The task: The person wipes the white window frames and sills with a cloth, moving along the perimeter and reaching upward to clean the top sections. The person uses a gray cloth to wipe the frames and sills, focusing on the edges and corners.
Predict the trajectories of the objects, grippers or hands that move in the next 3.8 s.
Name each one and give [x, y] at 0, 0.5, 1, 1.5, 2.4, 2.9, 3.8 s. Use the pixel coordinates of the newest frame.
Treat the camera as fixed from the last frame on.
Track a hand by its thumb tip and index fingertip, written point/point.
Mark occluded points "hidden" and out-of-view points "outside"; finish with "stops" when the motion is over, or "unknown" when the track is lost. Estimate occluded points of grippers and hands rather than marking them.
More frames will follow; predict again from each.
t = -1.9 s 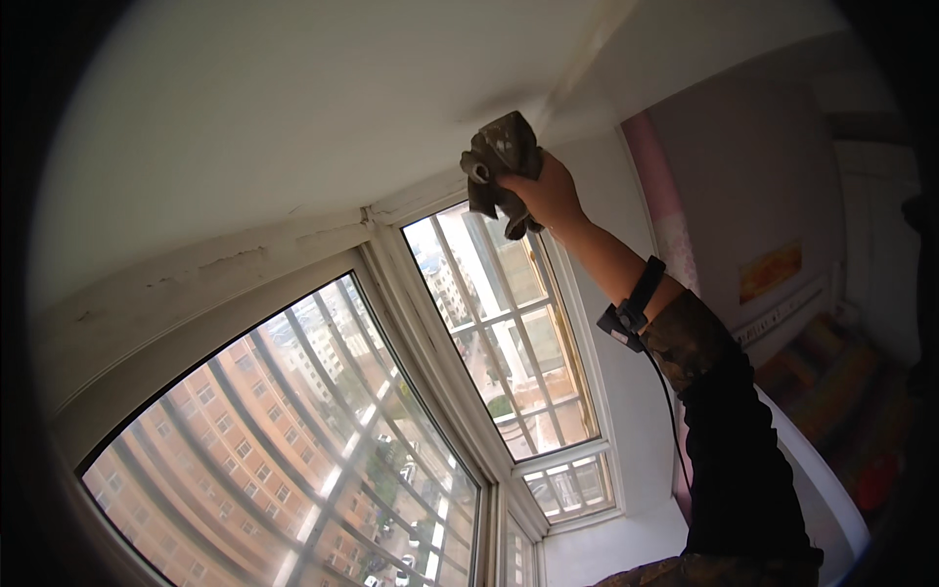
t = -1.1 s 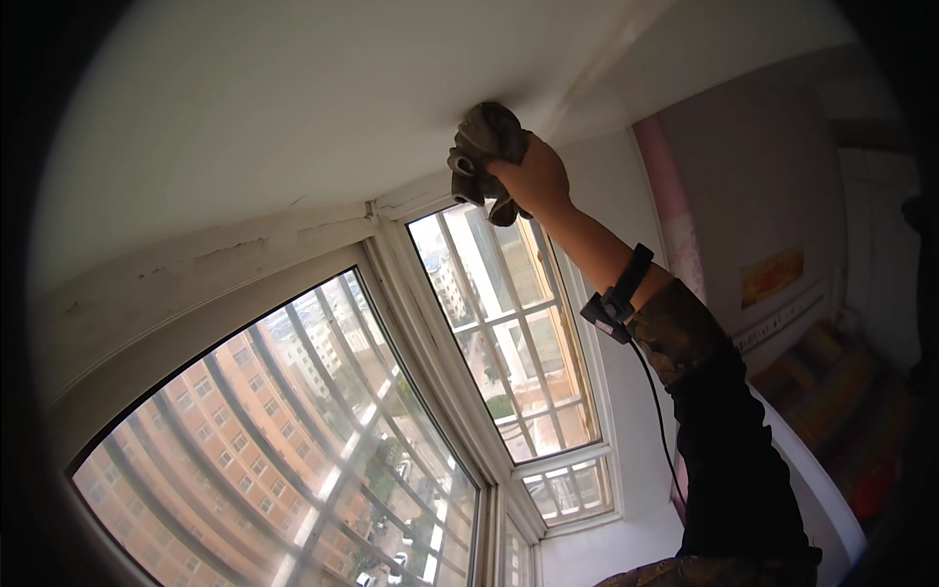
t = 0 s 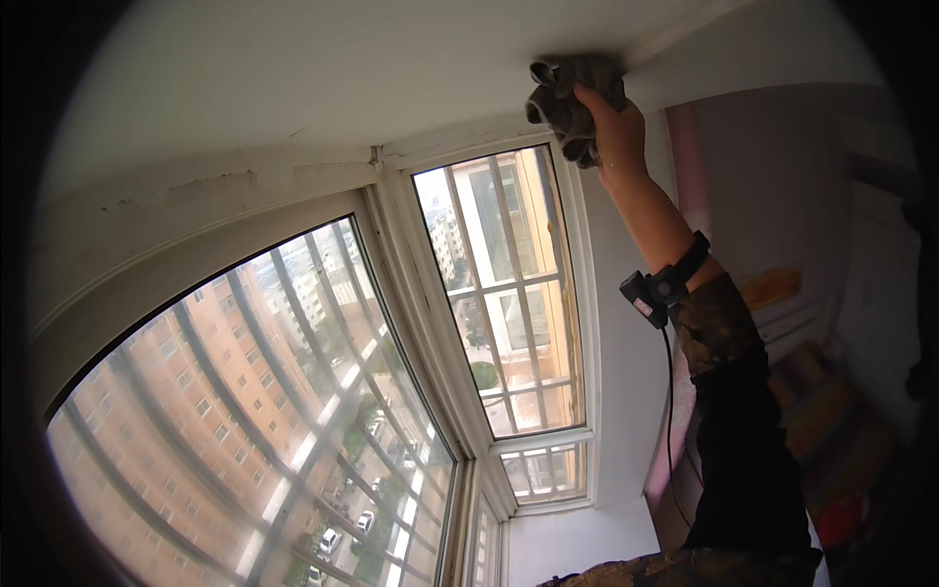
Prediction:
gray cloth: [569, 100] [447, 144] [542, 131] [310, 169] [268, 197] [188, 185] [273, 198]
right hand: [576, 84]/[575, 85] [472, 151]/[485, 115] [546, 123]/[546, 121] [319, 178]/[338, 154] [280, 206]/[295, 171] [194, 219]/[212, 178] [297, 210]/[290, 194]

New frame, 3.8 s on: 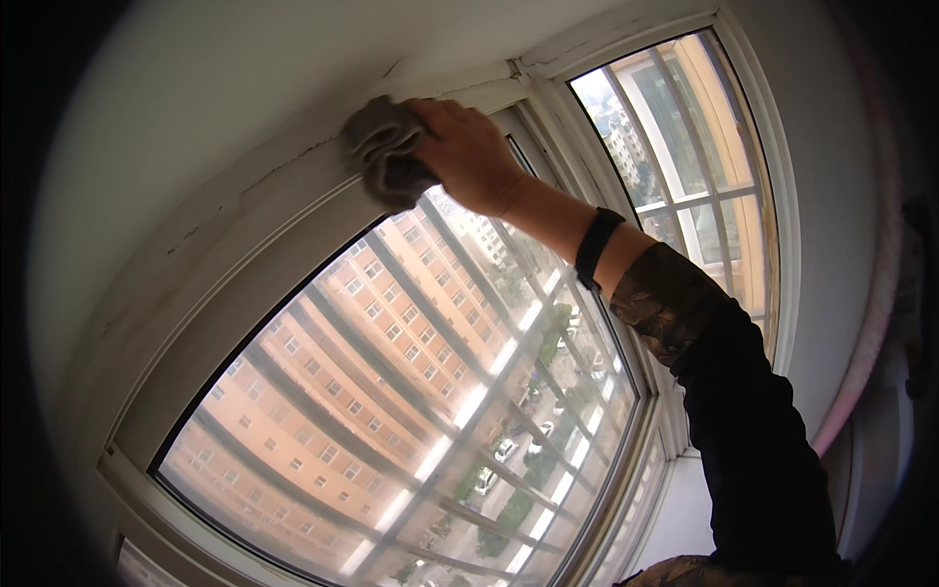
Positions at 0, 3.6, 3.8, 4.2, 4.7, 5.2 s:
gray cloth: [387, 150] [699, 45] [660, 43] [545, 96] [581, 196] [655, 346]
right hand: [422, 155]/[406, 139] [708, 34]/[701, 16] [671, 37]/[663, 11] [544, 79]/[537, 48] [578, 183]/[578, 146] [661, 334]/[657, 325]

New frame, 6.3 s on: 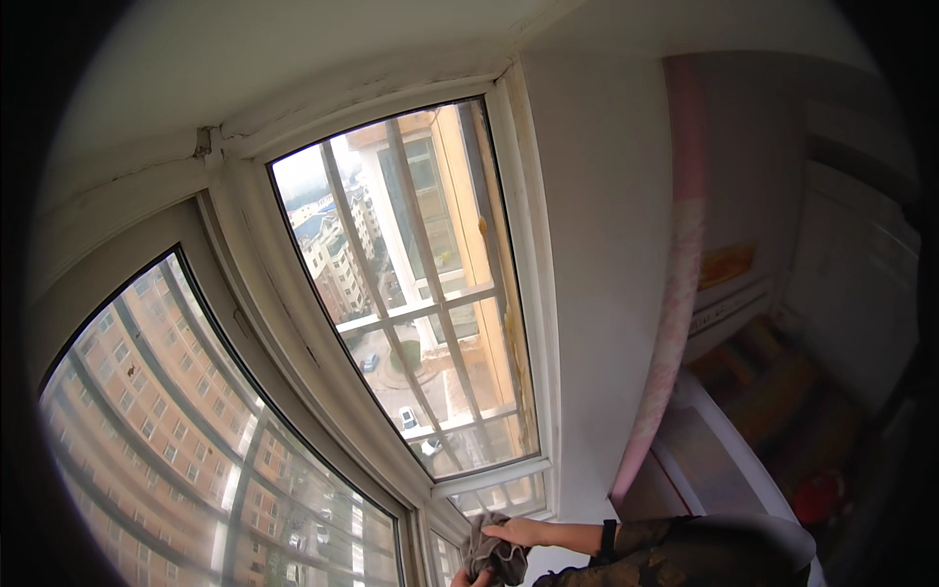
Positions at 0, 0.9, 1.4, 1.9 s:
gray cloth: [491, 552] [490, 508] [634, 35] hidden
left hand: [491, 569]/[493, 563] [440, 550]/[448, 536] [433, 575]/[436, 559] outside
right hand: [481, 531]/[497, 543] [493, 484]/[470, 485] [649, 32]/[640, 6] unknown

